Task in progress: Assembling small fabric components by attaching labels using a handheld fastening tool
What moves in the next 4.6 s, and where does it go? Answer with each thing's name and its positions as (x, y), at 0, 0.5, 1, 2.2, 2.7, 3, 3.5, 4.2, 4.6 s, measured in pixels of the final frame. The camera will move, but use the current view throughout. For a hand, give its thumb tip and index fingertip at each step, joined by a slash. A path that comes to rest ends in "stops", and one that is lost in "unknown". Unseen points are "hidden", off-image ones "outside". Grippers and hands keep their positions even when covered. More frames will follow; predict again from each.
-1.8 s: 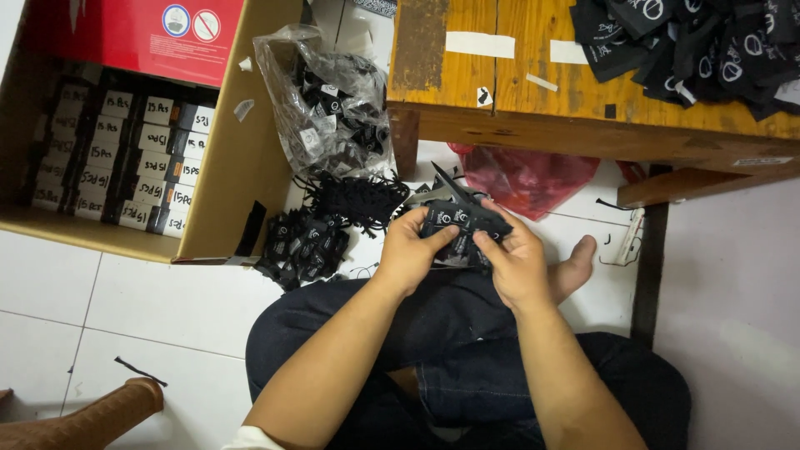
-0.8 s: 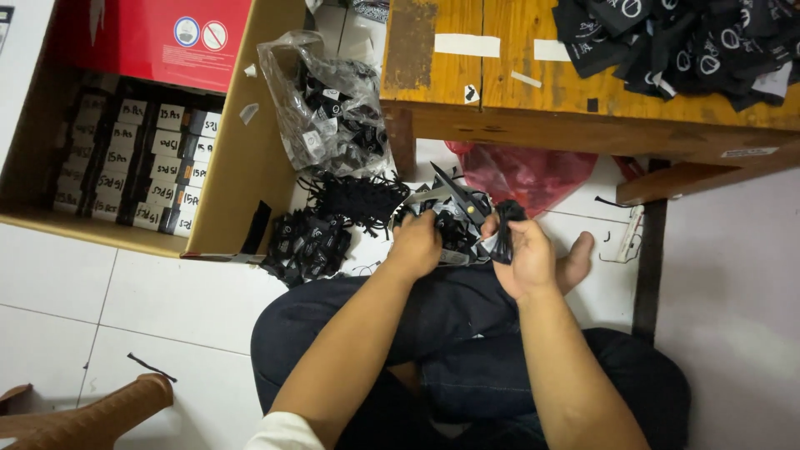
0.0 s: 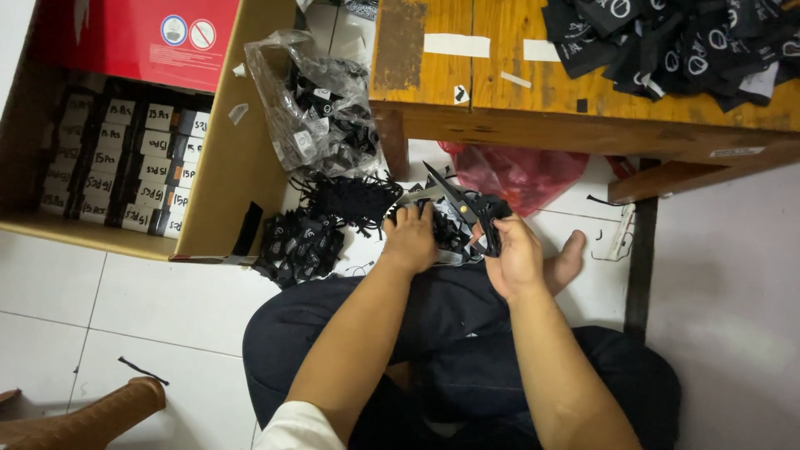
stack of black fabric labels: (491, 226) (495, 224) (493, 224) (474, 216) (460, 226) (476, 228) stops
left hand: (432, 243)/(425, 205) (421, 235)/(426, 218) (410, 219)/(416, 211) (468, 225)/(464, 216) (463, 236)/(469, 211) (453, 229)/(461, 217) stops
right hand: (499, 218)/(497, 225) (502, 216)/(500, 225) (501, 217)/(497, 225) (477, 221)/(471, 208) (474, 253)/(469, 215) (469, 238)/(474, 209) (478, 237)/(482, 212) (472, 244)/(478, 231) (474, 243)/(479, 230)

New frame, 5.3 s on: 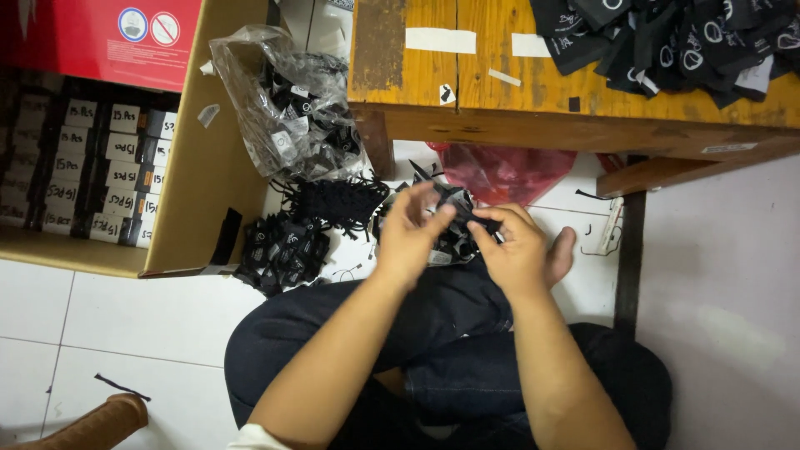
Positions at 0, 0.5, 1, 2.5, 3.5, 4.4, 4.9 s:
stack of black fabric labels: (472, 221) (469, 230) (466, 232) (459, 227) (462, 234) (460, 245) (467, 243)
left hand: (454, 210)/(433, 187) (464, 221)/(443, 215) (468, 231)/(449, 229) (444, 209)/(447, 218) (470, 247)/(464, 222) (456, 236)/(484, 201) (469, 231)/(469, 221)
right hand: (473, 223)/(476, 211) (462, 233)/(468, 228) (454, 248)/(461, 234) (443, 255)/(437, 229) (467, 236)/(461, 218) (483, 237)/(482, 230) (487, 232)/(487, 226)

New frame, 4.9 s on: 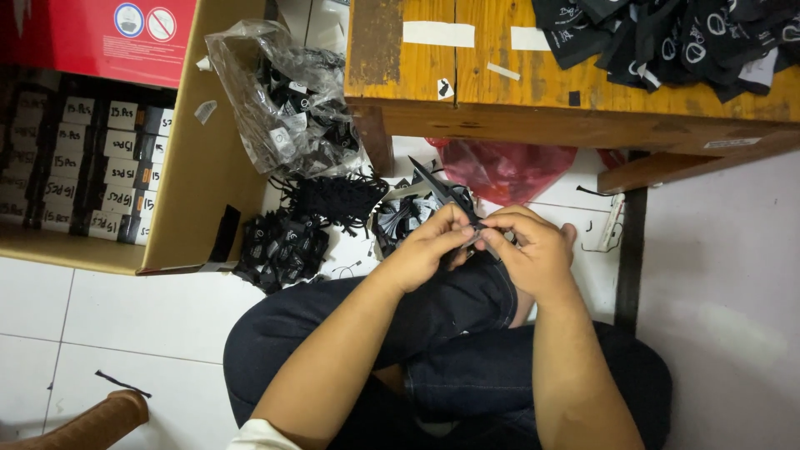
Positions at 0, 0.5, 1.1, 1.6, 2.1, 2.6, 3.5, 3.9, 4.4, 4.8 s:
stack of black fabric labels: (465, 241) (465, 241) (465, 240) (468, 239) (469, 229) (469, 217) (465, 229) (461, 233) stops
left hand: (468, 229)/(468, 219) (466, 228)/(471, 220) (468, 222)/(471, 222) (473, 228)/(472, 220) (477, 248)/(470, 221) (454, 221)/(463, 201) (451, 224)/(460, 211) (444, 228)/(454, 219) (462, 247)/(460, 211) (457, 247)/(458, 223)
right hand: (486, 230)/(486, 224) (483, 228)/(486, 221) (486, 226)/(482, 221) (484, 228)/(476, 210) (489, 220)/(486, 215) (497, 218)/(489, 213) (477, 235)/(478, 227) (465, 249)/(467, 235) stops

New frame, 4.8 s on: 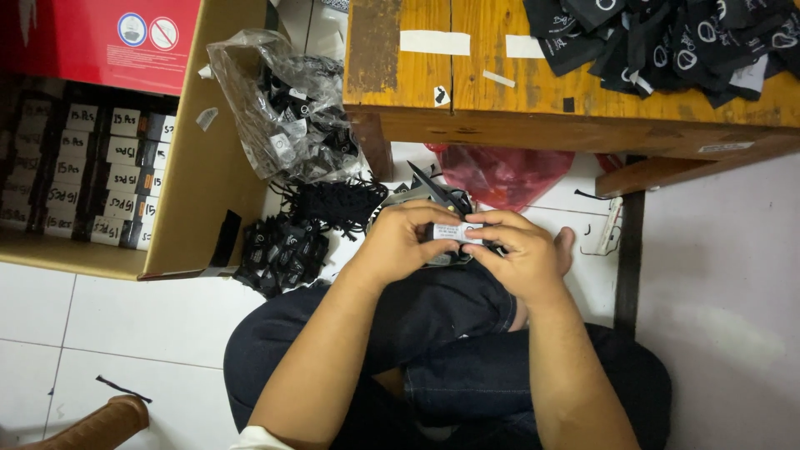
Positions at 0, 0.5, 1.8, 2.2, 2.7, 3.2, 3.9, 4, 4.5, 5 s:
left hand: (456, 249)/(457, 226) (448, 232)/(450, 222) (444, 224)/(448, 212) (449, 229)/(452, 211) (449, 227)/(450, 210) (442, 227)/(448, 215) (445, 234)/(448, 217) (445, 238)/(446, 219) (446, 242)/(444, 227) (444, 241)/(442, 232)
right hand: (467, 248)/(472, 238) (467, 244)/(469, 231) (477, 229)/(476, 221) (484, 228)/(487, 209) (480, 226)/(484, 211) (481, 227)/(480, 218) (477, 237)/(481, 223) (475, 241)/(481, 225) (470, 244)/(473, 233) (472, 242)/(476, 234)

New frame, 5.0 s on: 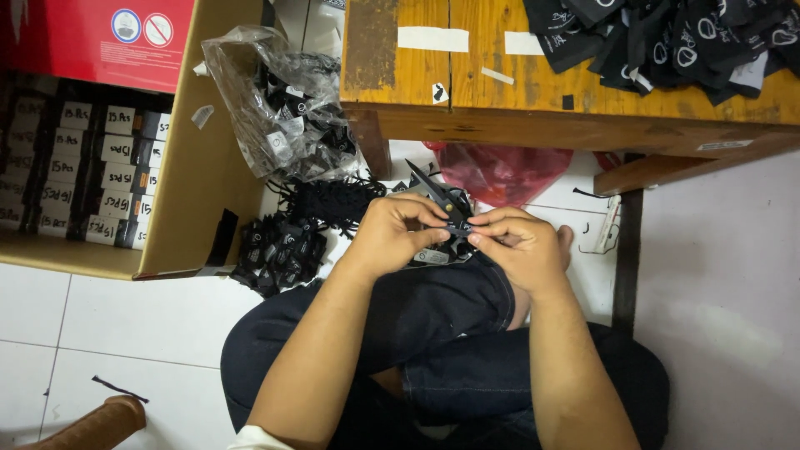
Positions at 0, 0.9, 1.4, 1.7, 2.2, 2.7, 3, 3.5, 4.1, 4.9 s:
left hand: (444, 239)/(441, 230) (450, 227)/(447, 217) (451, 228)/(445, 219) (451, 230)/(449, 209) (460, 240)/(458, 222) (461, 235)/(459, 225) (450, 211)/(457, 205) (446, 223)/(450, 213) (451, 219)/(458, 211) (454, 228)/(457, 214)
right hand: (472, 241)/(476, 233) (474, 234)/(481, 226) (474, 234)/(477, 226) (480, 232)/(485, 220) (471, 236)/(473, 227) (469, 237)/(473, 220) (473, 235)/(477, 219) (465, 239)/(474, 200) (474, 234)/(473, 213) (478, 234)/(474, 216)

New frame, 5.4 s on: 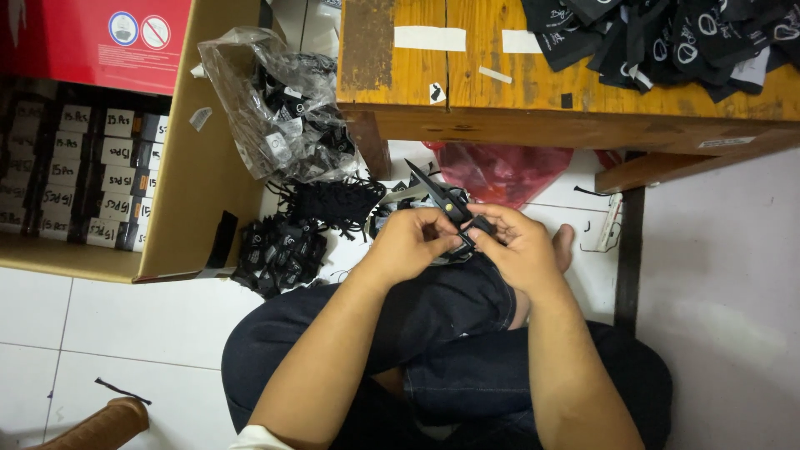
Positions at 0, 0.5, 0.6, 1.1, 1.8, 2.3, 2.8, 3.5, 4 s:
stack of black fabric labels: (474, 228) (470, 222) (463, 222) (459, 221) (457, 220) (460, 218) (458, 219) (455, 217) (451, 217)
left hand: (455, 246)/(453, 236) (455, 239)/(454, 226) (452, 230)/(450, 219) (451, 222)/(448, 211) (449, 221)/(445, 206) (457, 220)/(453, 214) (459, 233)/(462, 216) (458, 235)/(458, 210) (455, 232)/(455, 204)
right hand: (472, 234)/(472, 206) (469, 231)/(477, 196) (466, 230)/(478, 194) (469, 224)/(471, 221) (464, 228)/(470, 225) (467, 225)/(472, 223) (467, 226)/(470, 221) (463, 229)/(477, 208) (462, 237)/(468, 216)

